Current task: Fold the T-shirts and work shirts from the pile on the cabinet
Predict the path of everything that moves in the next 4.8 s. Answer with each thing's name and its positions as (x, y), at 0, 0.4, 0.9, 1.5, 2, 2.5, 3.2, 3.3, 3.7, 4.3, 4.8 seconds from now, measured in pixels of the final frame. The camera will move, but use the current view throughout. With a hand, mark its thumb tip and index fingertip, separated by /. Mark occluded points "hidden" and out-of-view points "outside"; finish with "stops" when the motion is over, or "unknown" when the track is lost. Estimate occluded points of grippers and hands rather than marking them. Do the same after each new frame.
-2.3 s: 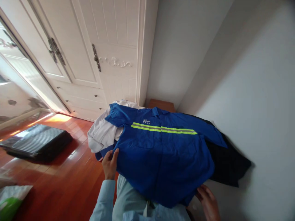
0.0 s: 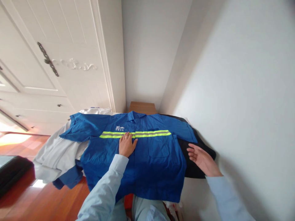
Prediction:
left hand: (136, 139)/(132, 134) (136, 139)/(132, 134) (136, 139)/(133, 135) (135, 139)/(133, 135) (135, 139)/(133, 135) (135, 140)/(133, 135) (75, 122)/(66, 124) (78, 126)/(70, 127) (90, 114)/(88, 116) (109, 146)/(109, 141) (124, 123)/(119, 117)
right hand: (194, 147)/(190, 146) (185, 137)/(186, 137) (189, 133)/(188, 134) (162, 140)/(158, 136) (155, 121)/(157, 114) (155, 126)/(158, 121) stops

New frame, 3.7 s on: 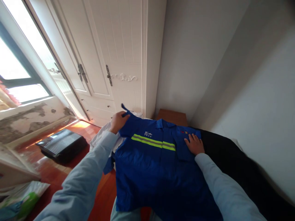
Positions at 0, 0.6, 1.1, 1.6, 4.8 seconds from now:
bright blue work shirt with reflective stripe: (159, 166) (163, 171) (163, 166) (163, 166) (167, 147)
left hand: (128, 116)/(126, 117) (137, 148)/(137, 142) (152, 128)/(148, 121) unknown
right hand: (185, 139)/(189, 134) (186, 139)/(190, 134) (186, 139)/(190, 135) (183, 138)/(186, 133) (235, 134)/(232, 135)

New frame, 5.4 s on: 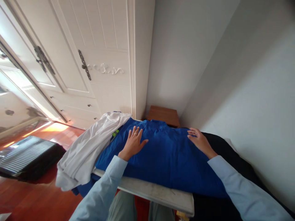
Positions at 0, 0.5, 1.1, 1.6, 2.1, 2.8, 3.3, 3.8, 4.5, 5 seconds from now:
left hand: (146, 140)/(143, 130) (151, 144)/(147, 136) (148, 133)/(145, 126) (145, 137)/(141, 129) (150, 167)/(152, 153) (118, 162)/(117, 153) (120, 182)/(122, 180) unknown
right hand: (187, 135)/(189, 129) (176, 141)/(176, 134) (177, 142)/(176, 134) (186, 147)/(189, 138) (180, 179)/(178, 161) (204, 195)/(202, 175) outside/(193, 212) (140, 191)/(137, 181) (154, 140)/(156, 132) (176, 135)/(180, 130)

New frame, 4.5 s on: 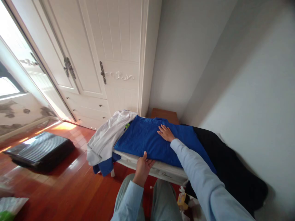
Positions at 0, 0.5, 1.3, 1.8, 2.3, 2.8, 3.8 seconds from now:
left hand: (146, 152)/(147, 152) (146, 152)/(147, 152) (150, 170)/(154, 166) (153, 187)/(157, 184) (151, 203)/(144, 211) (158, 206)/(153, 211) (156, 164)/(159, 163)
right hand: (158, 131)/(159, 127) (176, 129)/(179, 125) (207, 136)/(203, 128) (231, 199)/(219, 192) outside outside (168, 190)/(163, 173)

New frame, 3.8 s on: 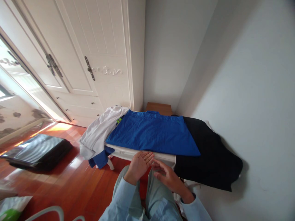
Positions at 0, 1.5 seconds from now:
left hand: (145, 152)/(147, 152) (118, 133)/(115, 132)
right hand: (154, 173)/(152, 160) (174, 119)/(175, 121)

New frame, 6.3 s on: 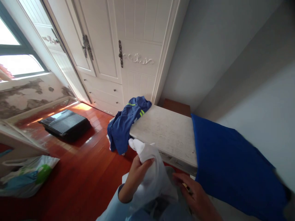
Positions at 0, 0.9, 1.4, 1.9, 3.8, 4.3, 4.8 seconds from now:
white T-shirt: (152, 175) (173, 176) (184, 145) (173, 151) (172, 137) (172, 142) (172, 144)
left hand: (154, 158)/(152, 157) (139, 154)/(133, 143) (118, 123)/(109, 113) (160, 143)/(159, 136) (131, 102)/(138, 99) (155, 124)/(149, 118) (164, 135)/(161, 127)
right hand: (176, 186)/(171, 175) (194, 179)/(189, 167) (285, 134)/(270, 122) (222, 149)/(221, 146) unknown

